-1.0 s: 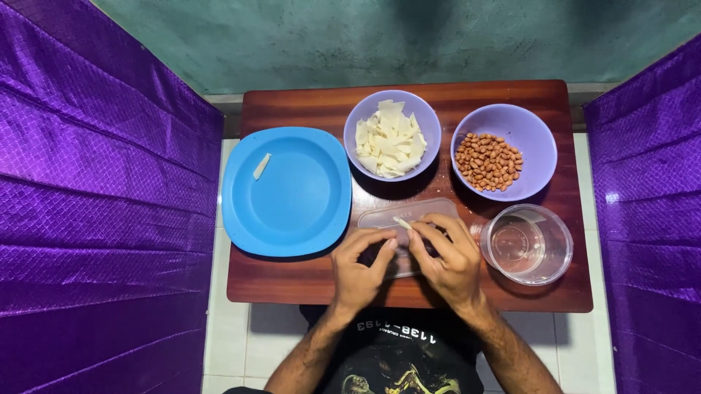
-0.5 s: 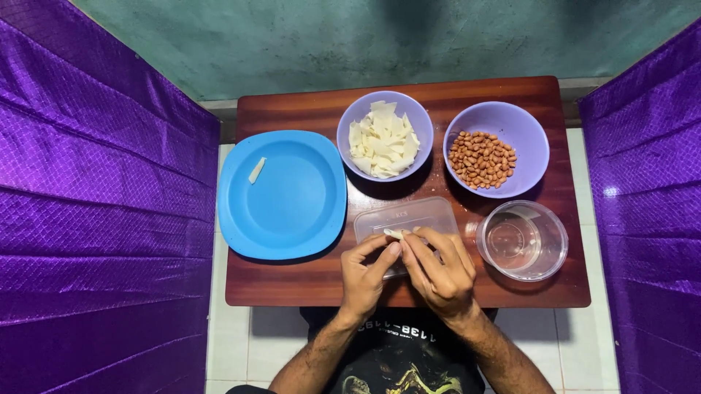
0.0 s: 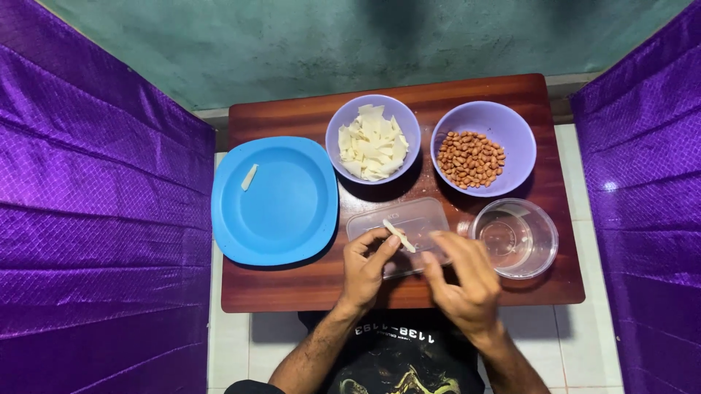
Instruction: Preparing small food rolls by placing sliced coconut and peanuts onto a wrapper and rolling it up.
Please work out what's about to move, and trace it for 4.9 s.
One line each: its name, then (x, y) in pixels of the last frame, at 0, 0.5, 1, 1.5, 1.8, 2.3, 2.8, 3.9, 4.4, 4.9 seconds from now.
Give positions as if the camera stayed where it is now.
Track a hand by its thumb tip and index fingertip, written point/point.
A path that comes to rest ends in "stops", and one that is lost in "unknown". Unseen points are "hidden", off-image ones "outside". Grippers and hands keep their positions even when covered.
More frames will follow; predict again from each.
small white rolled wrapper: (399, 235) (416, 242) (424, 244) (427, 250) (427, 250) (425, 250) (423, 248) (420, 247) (420, 249) (414, 264)
left hand: (399, 238)/(403, 235) (414, 243)/(420, 240) (421, 246)/(428, 243) (424, 251)/(429, 249) (424, 253)/(428, 249) (422, 252)/(426, 249) (419, 250)/(423, 248) (417, 250)/(422, 245) (417, 252)/(422, 245) (415, 270)/(416, 262)
right hand: (428, 254)/(434, 237) (455, 271)/(492, 246) (480, 282)/(499, 268) (440, 265)/(452, 262) (440, 266)/(449, 266) (442, 268)/(450, 264) (443, 265)/(449, 260) (420, 255)/(448, 252) (421, 259)/(445, 257) (425, 272)/(449, 247)

